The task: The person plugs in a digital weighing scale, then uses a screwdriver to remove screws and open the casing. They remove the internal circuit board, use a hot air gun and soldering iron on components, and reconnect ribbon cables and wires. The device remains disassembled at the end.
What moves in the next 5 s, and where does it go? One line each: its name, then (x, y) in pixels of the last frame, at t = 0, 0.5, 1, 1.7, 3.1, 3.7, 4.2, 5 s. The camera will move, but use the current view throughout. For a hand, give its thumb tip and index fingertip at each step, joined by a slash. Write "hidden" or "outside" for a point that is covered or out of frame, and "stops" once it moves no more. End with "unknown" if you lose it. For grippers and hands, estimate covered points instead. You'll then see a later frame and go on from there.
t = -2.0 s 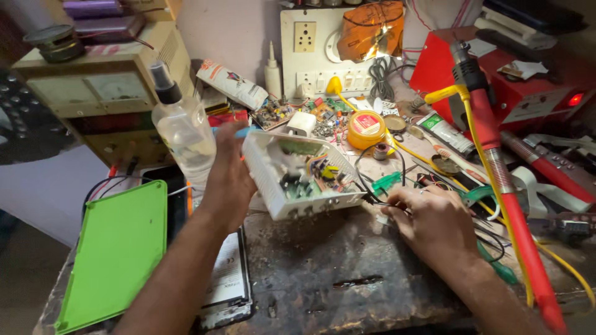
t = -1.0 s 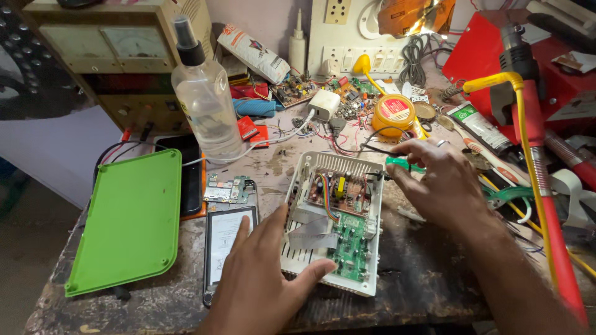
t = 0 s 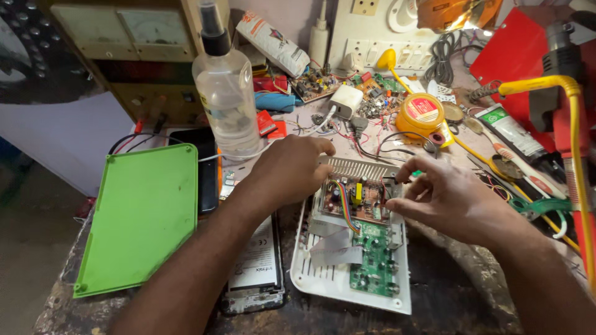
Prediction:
white plastic device casing: (352, 234) (370, 226) (359, 183) (378, 196) (374, 227) (373, 221) (385, 205) (381, 185)
brown circuit board with yellow transformer and rainbow wires: (355, 198) (345, 192) (342, 159) (345, 186) (336, 221) (335, 216) (346, 200) (345, 188)
yellow soldering iron: (509, 87) (509, 87) (509, 87) (509, 87) (509, 87) (509, 87) (495, 83) (541, 111)
black power cord: (396, 144) (396, 144) (396, 144) (396, 144) (392, 149) (373, 138) stops
left hand: (329, 174)/(330, 155) (316, 182)/(309, 169) (313, 155)/(308, 144) (321, 194)/(304, 169) (340, 185)/(332, 182) (339, 181)/(333, 177) (349, 165)/(344, 163) (339, 157)/(334, 155)
right hand: (395, 206)/(405, 192) (364, 227)/(379, 211) (368, 187)/(362, 174) (374, 197)/(379, 177) (392, 191)/(401, 148) (475, 119)/(493, 111) (489, 72)/(504, 67) (563, 67)/(553, 77)

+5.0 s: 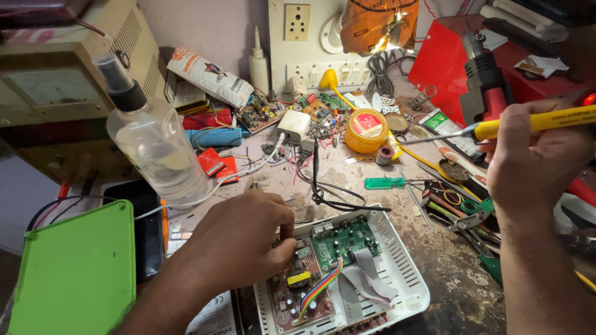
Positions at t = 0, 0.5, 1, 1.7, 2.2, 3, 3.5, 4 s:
white plastic device casing: (340, 274) (336, 307) (340, 327) (342, 313) (347, 320) (348, 326) (350, 327) (354, 328)
brown circuit board with yellow transformer and rainbow wires: (298, 287) (294, 317) (296, 331) (296, 319) (301, 325) (302, 331) (304, 332) (308, 332)
yellow soldering iron: (494, 128) (539, 157) (546, 154) (420, 238) (420, 245) (421, 249) (415, 254) (418, 258)
left hand: (285, 247)/(280, 241) (288, 272)/(279, 264) (283, 279)/(278, 275) (284, 267)/(281, 262) (290, 274)/(285, 268) (280, 283)/(280, 279) (284, 283)/(283, 278) (289, 281)/(288, 276)
right hand: (514, 111)/(505, 120) (564, 152)/(553, 157) (547, 166)/(531, 169) (436, 231)/(436, 240) (434, 239)/(436, 247) (441, 245)/(440, 250) (428, 242)/(431, 249) (435, 248)/(437, 254)

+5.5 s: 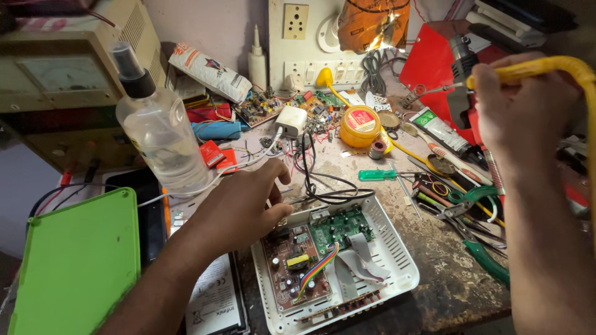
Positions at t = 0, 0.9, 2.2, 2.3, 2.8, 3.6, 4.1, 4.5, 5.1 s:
white plastic device casing: (333, 263) (333, 251) (357, 275) (352, 272) (346, 266) (349, 256) (351, 250) stops
brown circuit board with yellow transformer and rainbow wires: (298, 267) (301, 254) (320, 279) (315, 276) (310, 267) (314, 258) (316, 253) stops
yellow soldering iron: (484, 80) (442, 102) stops
green-handled screwdriver: (379, 175) (379, 175) (379, 175) (377, 182) (346, 176) (333, 186) (335, 191) (336, 183) (342, 183)
left hand: (286, 211)/(283, 180) (288, 199)/(287, 190) (306, 238)/(310, 229) (301, 247)/(302, 232) (282, 244)/(286, 223) (286, 236)/(289, 230) (288, 234)/(293, 223) (308, 230)/(306, 219) (310, 217)/(314, 214)
right hand: (483, 69)/(487, 76) (423, 162)/(447, 123) (395, 187)/(385, 167) (383, 187)/(375, 169) (338, 185)/(346, 152) (331, 183)/(331, 162) (337, 186)/(334, 171) (345, 179)/(331, 162) (340, 181)/(336, 159)

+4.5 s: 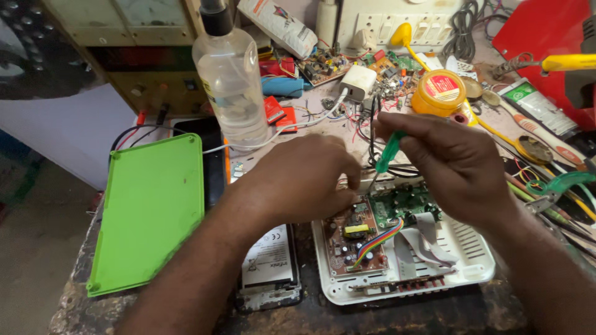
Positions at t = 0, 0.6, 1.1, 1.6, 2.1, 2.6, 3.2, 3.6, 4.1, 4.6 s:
white plastic device casing: (400, 240) (397, 238) (395, 242) (399, 238) (400, 236) (398, 231) (401, 227) (400, 223) (410, 221) (406, 220)
brown circuit board with yellow transformer and rainbow wires: (355, 236) (354, 231) (357, 237) (373, 242) (364, 234) (360, 242) (361, 239) (364, 233) (367, 235) (369, 237)
green-handled screwdriver: (387, 154) (396, 154) (397, 157) (420, 145) (405, 198) (363, 233) (355, 236) (362, 224) (359, 226) (355, 229)
left hand: (346, 204)/(346, 192) (349, 190)/(355, 187) (368, 202)/(352, 196) (378, 191)/(366, 192) (367, 155)/(354, 160) (359, 226)/(386, 189) (353, 232)/(368, 204) (351, 222)/(367, 197) (355, 223)/(374, 196) (352, 222)/(379, 186)
right hand: (403, 148)/(389, 124) (396, 150)/(395, 122) (402, 163)/(396, 134) (439, 133)/(434, 110) (422, 183)/(424, 157) (371, 235)/(370, 202) (368, 243)/(357, 213) (367, 213)/(348, 195) (362, 238)/(368, 277) (372, 231)/(347, 205)

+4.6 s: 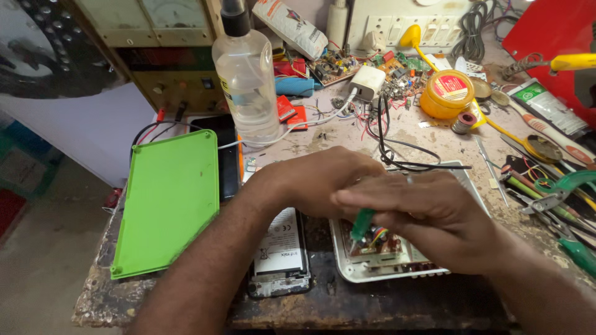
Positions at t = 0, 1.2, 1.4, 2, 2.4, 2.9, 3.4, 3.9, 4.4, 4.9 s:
white plastic device casing: (413, 221) (423, 208) (431, 215) (424, 217) stops
brown circuit board with yellow transformer and rainbow wires: (375, 234) (397, 215) (401, 222) (415, 234) (405, 222) (401, 185) (392, 164) (404, 157) (368, 118) (366, 103)
green-handled screwdriver: (361, 224) (395, 228) (408, 221) (486, 221) (474, 198) (461, 174) (473, 195) (472, 180) (535, 194) (550, 217)
left hand: (359, 220)/(385, 185) (366, 240)/(365, 217) (367, 250)/(363, 239) (394, 149)/(379, 145) (409, 129)/(403, 125) (391, 204)/(421, 175) (422, 184)/(419, 164) (435, 161)/(422, 156) (373, 110)/(394, 93) (356, 91)/(401, 44)
right hand: (378, 227)/(353, 201) (401, 232)/(388, 206) (423, 248)/(408, 210) (452, 258)/(435, 224) (445, 245)/(435, 220) (438, 186)/(426, 181) (446, 214)/(429, 194) (450, 178)/(451, 157) (489, 204)/(476, 192) (416, 115)/(407, 125)

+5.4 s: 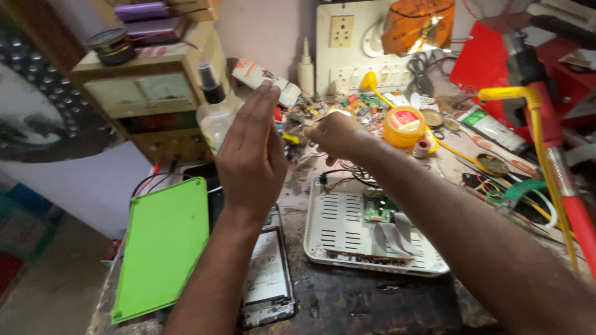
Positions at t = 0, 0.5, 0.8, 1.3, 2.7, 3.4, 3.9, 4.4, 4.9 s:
green-handled screwdriver: (471, 231) (486, 252) outside outside outside outside outside hidden hidden
left hand: (269, 117)/(275, 87) (300, 170)/(309, 165) (315, 155)/(313, 147) (333, 163)/(329, 155) (353, 176)/(345, 167) (363, 186)/(353, 176) (357, 184)/(351, 175) (365, 188)/(359, 180) (368, 188)/(361, 175)
right hand: (305, 132)/(311, 141) (437, 245)/(435, 233) outside outside outside outside outside outside outside

